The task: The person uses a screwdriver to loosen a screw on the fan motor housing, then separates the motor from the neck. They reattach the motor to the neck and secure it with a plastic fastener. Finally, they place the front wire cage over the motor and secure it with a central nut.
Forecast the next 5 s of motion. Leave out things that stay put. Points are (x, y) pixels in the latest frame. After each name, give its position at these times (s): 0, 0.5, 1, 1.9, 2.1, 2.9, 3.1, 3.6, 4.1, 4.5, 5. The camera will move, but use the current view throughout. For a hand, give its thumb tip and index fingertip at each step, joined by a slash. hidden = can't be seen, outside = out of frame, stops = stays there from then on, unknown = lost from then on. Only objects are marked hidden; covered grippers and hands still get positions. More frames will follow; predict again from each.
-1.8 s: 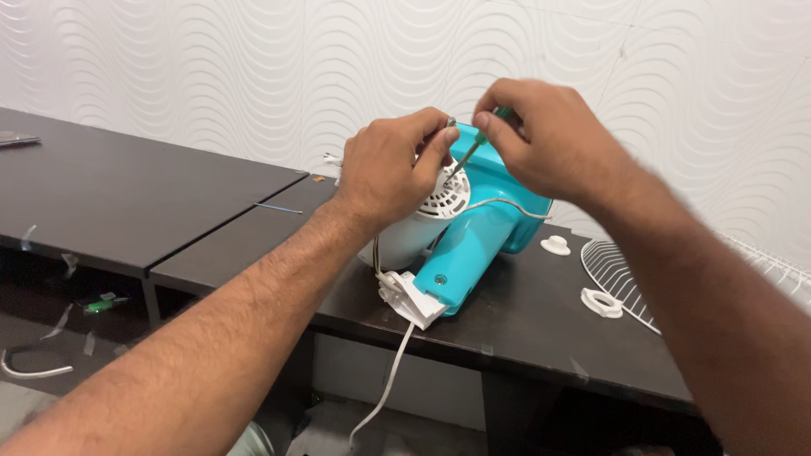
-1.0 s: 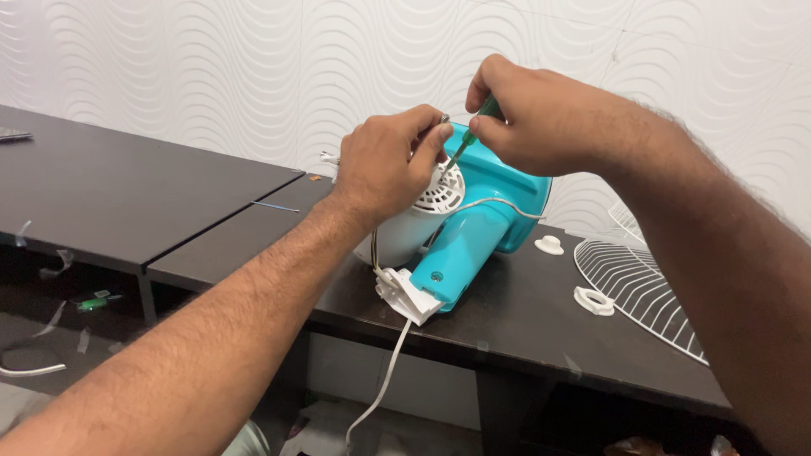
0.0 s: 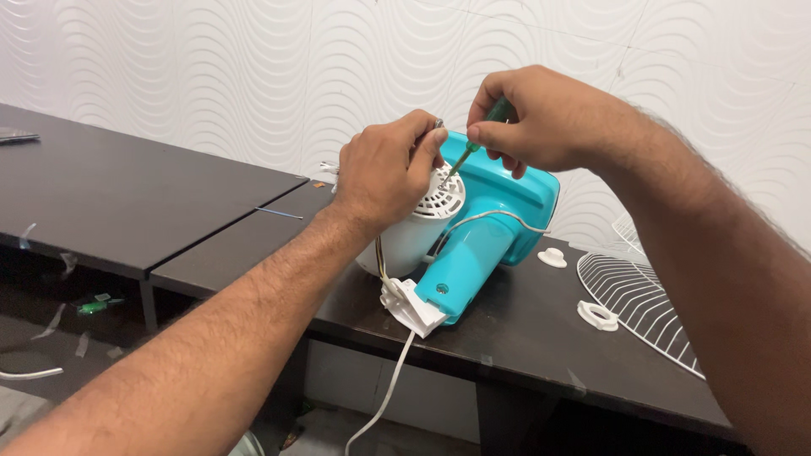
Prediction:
green-handled screwdriver: (474, 144) (472, 136) (465, 128) (470, 125) (470, 126) (472, 125) (475, 126) (448, 119) (451, 117) (463, 122) (476, 136)
left hand: (441, 133)/(439, 141) (444, 132)/(439, 141) (440, 120)/(430, 129) (442, 121)/(432, 131) (447, 123)/(437, 134) (447, 121)/(437, 129) (451, 123)/(440, 133) (423, 129)/(417, 138) (421, 132)/(402, 138) (417, 129)/(401, 137) (414, 127)/(397, 131)
right hand: (472, 134)/(481, 134) (456, 115)/(487, 136) (456, 106)/(466, 87) (471, 107)/(471, 108) (464, 98)/(495, 111) (466, 99)/(485, 110) (465, 91)/(502, 117) (442, 106)/(454, 108) (441, 90)/(445, 109) (467, 89)/(459, 114) (492, 111)/(486, 126)

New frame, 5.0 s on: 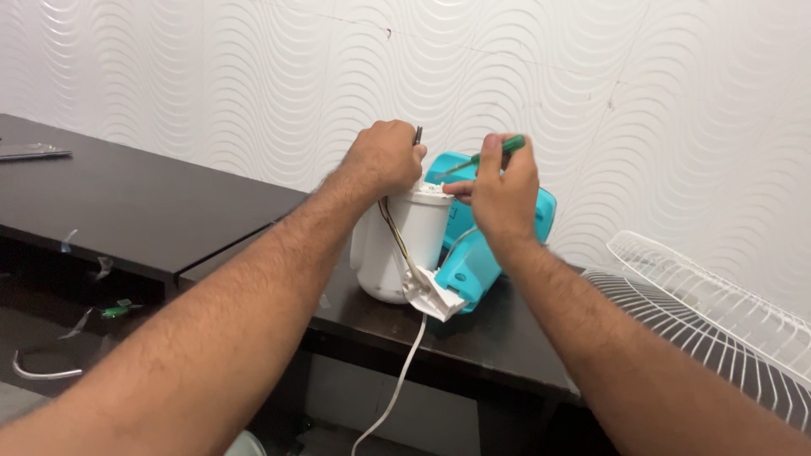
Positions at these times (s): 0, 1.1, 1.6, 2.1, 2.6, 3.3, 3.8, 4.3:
green-handled screwdriver: (479, 158) (478, 146) (472, 147) (456, 142) (456, 147) (478, 136) (486, 135) (481, 148)
left hand: (423, 150)/(407, 154) (436, 153)/(424, 164) (438, 153)/(427, 166) (440, 154)/(427, 167) (446, 157)/(435, 165) (439, 154)/(427, 165) stops
right hand: (493, 137)/(488, 150) (483, 114)/(482, 128) (470, 119)/(473, 129) (446, 122)/(458, 134) (455, 125)/(468, 139) (475, 110)/(471, 110) (495, 106)/(486, 118) (492, 126)/(488, 120)

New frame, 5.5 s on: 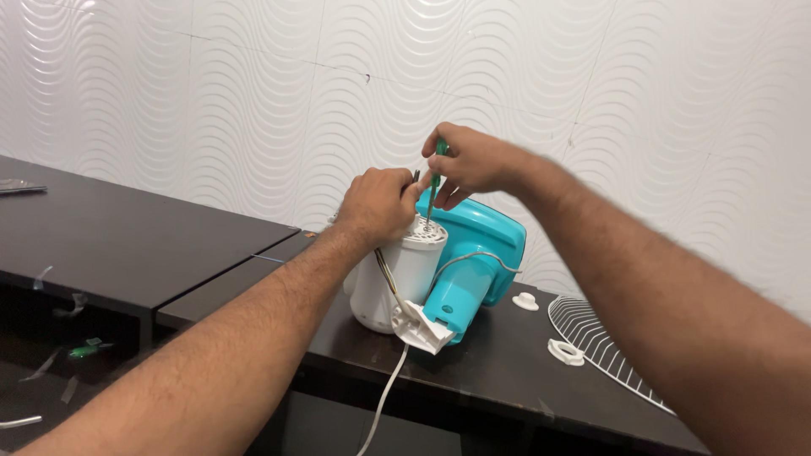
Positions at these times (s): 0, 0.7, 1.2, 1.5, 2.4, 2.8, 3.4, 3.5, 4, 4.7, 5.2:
right hand: (431, 162)/(429, 156) (425, 164)/(438, 165) (444, 166)/(443, 169) (432, 165)/(449, 175) (441, 164)/(452, 176) (437, 157)/(447, 173) (440, 163)/(447, 177) (441, 162)/(454, 179) (427, 156)/(431, 164) (430, 162)/(438, 153) (437, 159)/(448, 174)

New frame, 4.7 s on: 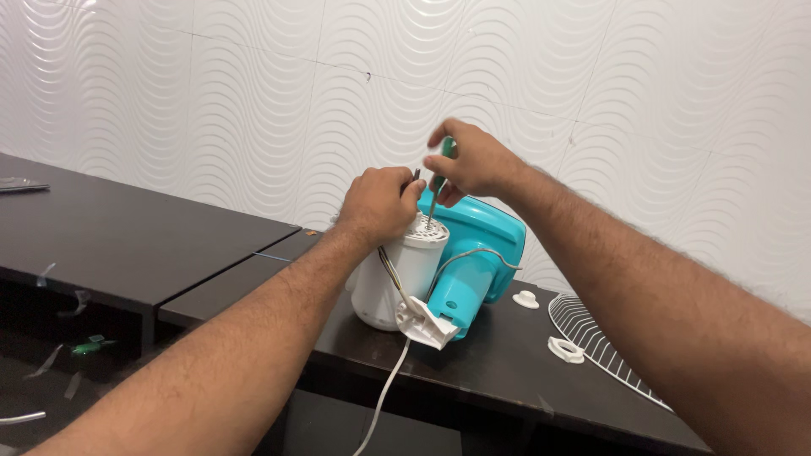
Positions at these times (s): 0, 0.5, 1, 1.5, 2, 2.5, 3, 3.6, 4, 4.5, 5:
green-handled screwdriver: (438, 182) (442, 184) (442, 183) (443, 186) (449, 186) (446, 189) (444, 184) (449, 186) (453, 186) (479, 151) (543, 249)
right hand: (429, 157)/(437, 149) (436, 155)/(447, 170) (445, 163)/(438, 165) (434, 159)/(454, 175) (446, 163)/(454, 176) (454, 175)/(446, 167) (433, 165)/(452, 175) (447, 166)/(454, 180) (448, 167)/(469, 184) (479, 131)/(489, 153) (552, 244)/(540, 244)

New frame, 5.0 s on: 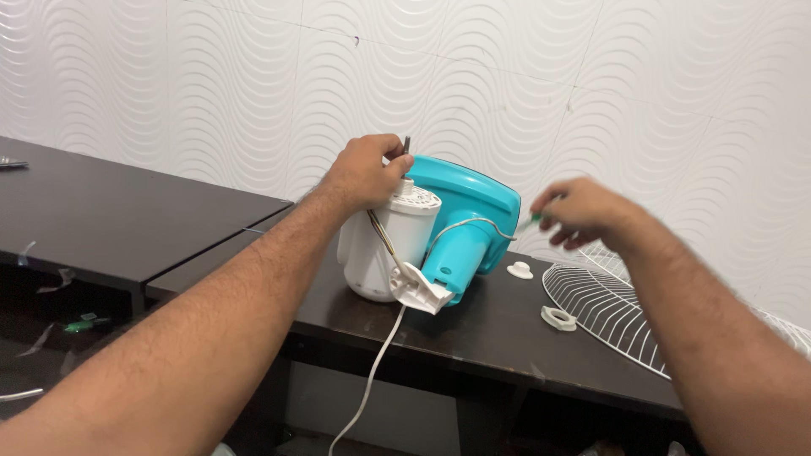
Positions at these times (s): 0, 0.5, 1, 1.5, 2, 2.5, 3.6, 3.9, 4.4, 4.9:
white fan motor housing: (387, 244) (363, 217) (375, 224) (355, 236) (351, 235) (345, 234) (335, 237) (335, 239) (315, 227) (289, 223)
teal fan base with neck: (468, 229) (468, 229) (444, 240) (433, 246) (434, 244) (437, 242) (466, 239) (469, 238) (494, 232) (499, 239)
left hand: (406, 162)/(400, 164) (380, 154)/(376, 151) (404, 215)/(404, 203) (366, 252)/(370, 244) (360, 266)/(362, 253) (351, 189)/(317, 183) (352, 262)/(364, 203) (333, 278)/(384, 232) (346, 271)/(377, 227) (334, 271)/(350, 217)
right hand: (546, 213)/(533, 214) (494, 301)/(486, 288) (477, 283)/(502, 259) (441, 268)/(452, 247) (441, 270)/(455, 246) (456, 223)/(470, 253) (470, 246)/(467, 254) (473, 246)/(471, 256) (477, 244)/(469, 252) (469, 241)/(459, 251)

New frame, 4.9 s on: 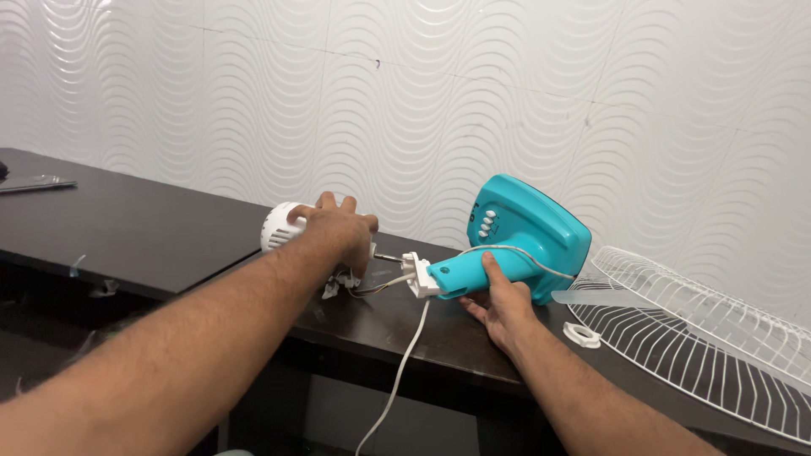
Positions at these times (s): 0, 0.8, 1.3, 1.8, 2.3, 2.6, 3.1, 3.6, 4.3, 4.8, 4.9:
white fan motor housing: (314, 237) (323, 249) (320, 249) (320, 250) (321, 253) (322, 255) (323, 256) (316, 259) (293, 233) (316, 238) (316, 237)
teal fan base with neck: (517, 252) (530, 254) (511, 249) (500, 243) (501, 246) (502, 247) (502, 248) (504, 249) (508, 249) (514, 253) (516, 252)
left hand: (356, 284)/(372, 232) (353, 282)/(343, 224) (356, 284)/(348, 220) (361, 280)/(349, 221) (368, 296)/(350, 225) (350, 221)/(311, 201) (312, 247)/(288, 225) (296, 249)/(275, 228) (296, 216)/(222, 221) (332, 224)/(259, 232) (331, 222)/(258, 231)
right hand: (488, 255)/(478, 265) (496, 252)/(486, 263) (474, 249)/(466, 257) (467, 248)/(453, 259) (473, 248)/(458, 258) (473, 249)/(458, 259) (476, 249)/(459, 257) (485, 250)/(473, 256) (473, 249)/(463, 257) (463, 252)/(459, 259) (465, 250)/(461, 260)

